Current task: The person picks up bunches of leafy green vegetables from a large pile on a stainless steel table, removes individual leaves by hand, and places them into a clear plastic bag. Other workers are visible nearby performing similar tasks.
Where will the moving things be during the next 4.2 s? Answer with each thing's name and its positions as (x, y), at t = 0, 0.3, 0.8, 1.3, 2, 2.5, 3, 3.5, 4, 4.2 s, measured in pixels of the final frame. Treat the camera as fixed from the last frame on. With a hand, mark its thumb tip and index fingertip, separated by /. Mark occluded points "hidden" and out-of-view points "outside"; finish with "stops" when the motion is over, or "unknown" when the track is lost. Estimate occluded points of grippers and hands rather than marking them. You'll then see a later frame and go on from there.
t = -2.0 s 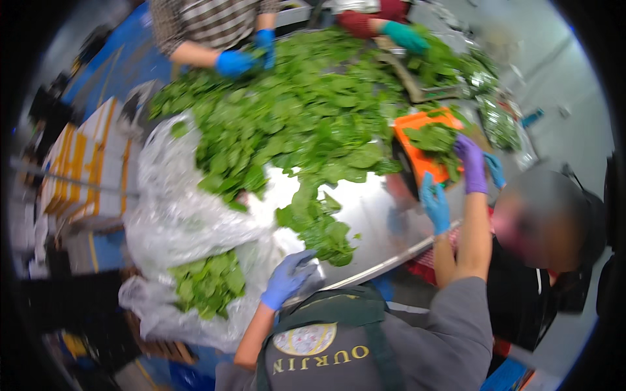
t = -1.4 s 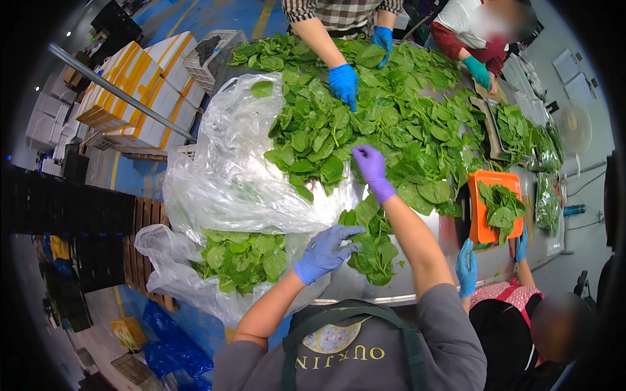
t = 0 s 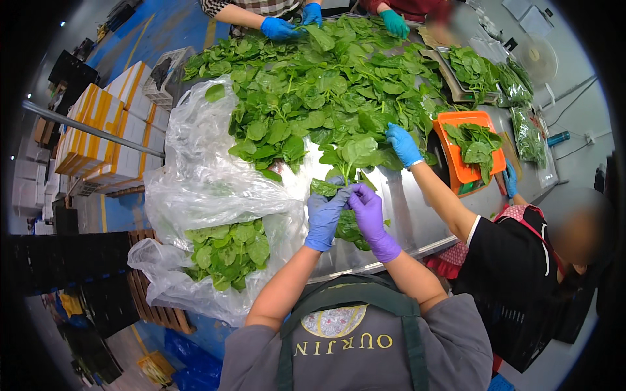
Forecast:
leafy green sprig: (349, 159) (349, 189) (383, 187) (516, 124) (470, 140) (470, 140) hidden hidden hidden hidden
small torn green leaf: (324, 188) (335, 216) (265, 218) hidden hidden hidden hidden hidden hidden hidden
long-stemmed leafy green sprig: hidden hidden hidden hidden (352, 187) (348, 192) (358, 205) (358, 189) (365, 201) (354, 210)
left hand: (346, 190)/(341, 180) (347, 222)/(343, 215) (281, 213)/(284, 209) (261, 228)/(274, 222) (348, 221)/(351, 216) (349, 201)/(349, 194) (348, 203)/(347, 195) (357, 226)/(360, 217) (373, 261)/(380, 250) (378, 245)/(386, 221)
right hand: (346, 195)/(345, 190) (352, 214)/(349, 215) (378, 198)/(369, 197) (501, 125)/(496, 126) (363, 183)/(364, 177) (357, 212)/(360, 200) (375, 205)/(377, 200) (394, 206)/(396, 200) (406, 208)/(411, 204) (387, 221)/(390, 214)

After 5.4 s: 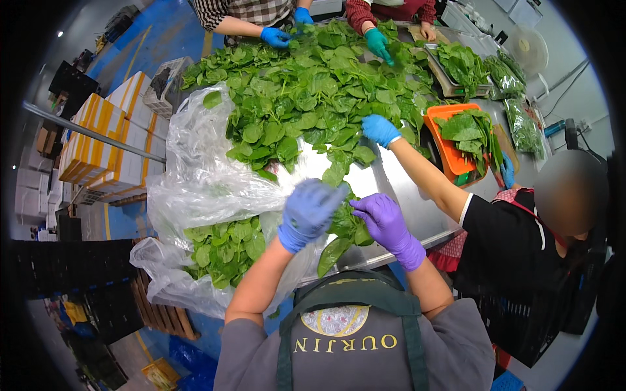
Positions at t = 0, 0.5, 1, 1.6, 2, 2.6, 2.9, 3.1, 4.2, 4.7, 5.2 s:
long-stemmed leafy green sprig: (344, 227) (361, 172) (374, 152) (475, 128) (464, 129) hidden hidden hidden hidden hidden hidden
leafy green sprig: hidden hidden (357, 214) (357, 214) (353, 214) (376, 188) (384, 184) (462, 126) (438, 123) stops
leafy green sprig with curved stem: hidden hidden hidden hidden hidden hidden hidden hidden (334, 188) (346, 221) (345, 218)
left hand: (329, 201)/(342, 189) (266, 195)/(266, 186) (307, 205)/(310, 198) (307, 215)/(309, 208) (310, 219)/(311, 213) (315, 219)/(318, 214) (318, 221)/(319, 215) (317, 222)/(318, 217) (315, 226)/(317, 221) (314, 229)/(315, 225) (319, 227)/(321, 224)
right hand: (358, 211)/(357, 202) (408, 175)/(406, 172) (412, 178)/(408, 173) (489, 148)/(480, 143) (371, 227)/(375, 226) (388, 218)/(384, 220) (398, 211)/(392, 213) (449, 168)/(448, 166) (342, 192)/(347, 192) (352, 229)/(363, 224) (355, 223)/(361, 228)

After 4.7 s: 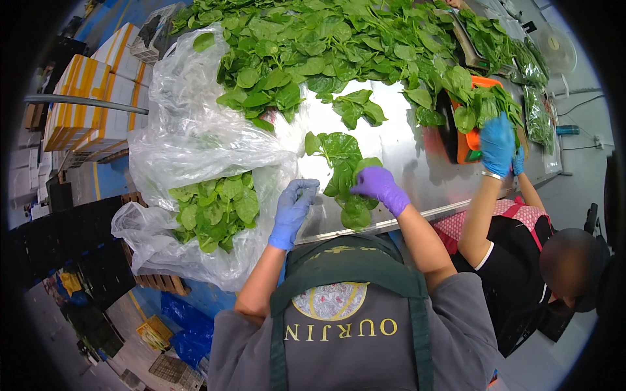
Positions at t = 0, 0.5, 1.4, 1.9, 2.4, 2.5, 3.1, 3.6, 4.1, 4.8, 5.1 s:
leafy green sprig with curved stem: (347, 180) (347, 177) (347, 165) (359, 147) (344, 153) (349, 149) (283, 143) (312, 147) (322, 155) (344, 149) (349, 179)
single green leaf: hidden hidden hidden hidden hidden hidden (369, 132) (376, 141) (385, 140) (422, 177) (422, 177)
left hand: (314, 189)/(315, 184) (320, 188)/(321, 184) (331, 178)/(336, 180) (338, 184)/(338, 179) (333, 182)/(331, 175) (332, 183)/(332, 178) (280, 174)/(288, 172) (298, 178)/(303, 178) (307, 179)/(313, 178) (333, 179)/(332, 167) (337, 187)/(341, 174)
right hand: (354, 190)/(365, 186) (359, 184)/(364, 190) (361, 180)/(372, 160) (397, 146)/(394, 140) (363, 170)/(367, 158) (359, 166)/(361, 157) (397, 151)/(396, 141) (413, 159)/(415, 150) (428, 148)/(425, 145) (363, 187)/(361, 175) (350, 186)/(347, 173)

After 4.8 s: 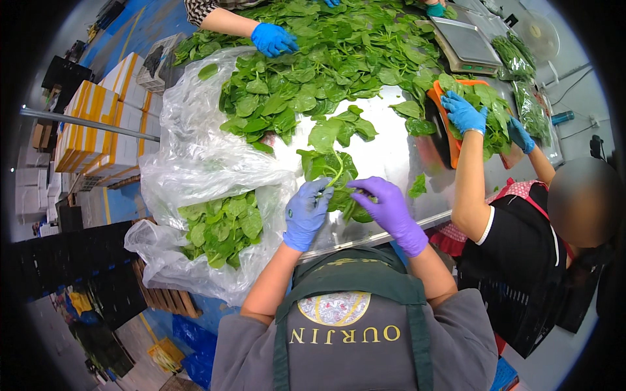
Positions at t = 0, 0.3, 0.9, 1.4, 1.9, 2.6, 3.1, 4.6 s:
leafy green sprig with curved stem: (337, 164) (345, 192) (343, 201) (389, 166) (475, 117) (482, 119) stops
broad-leaved green sprig: hidden hidden hidden hidden hidden (414, 101) (424, 96) (387, 169)
left hand: (329, 192)/(327, 181) (332, 199)/(335, 187) (331, 198)/(338, 184) (314, 204)/(313, 186) (318, 211)/(316, 192) (316, 214)/(313, 195) (320, 209)/(319, 189) (378, 183)/(383, 176)
right hand: (356, 196)/(353, 186) (344, 197)/(341, 185) (343, 198)/(344, 190) (398, 163)/(399, 161) (500, 117)/(497, 118) (419, 114)/(423, 115) (426, 116)/(424, 117) (385, 166)/(376, 165)

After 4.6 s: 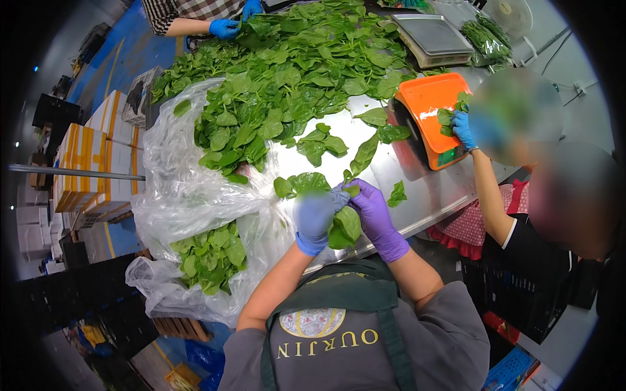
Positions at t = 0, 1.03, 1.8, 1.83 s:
broad-leaved green sprig: (350, 190) (311, 184) (312, 190) (311, 190)
left hand: (342, 205)/(344, 198) (312, 203)/(310, 201) (308, 210)/(308, 208) (307, 210)/(307, 209)
right hand: (348, 186)/(341, 186) (319, 205)/(319, 206) (319, 211)/(318, 213) (319, 212)/(318, 214)

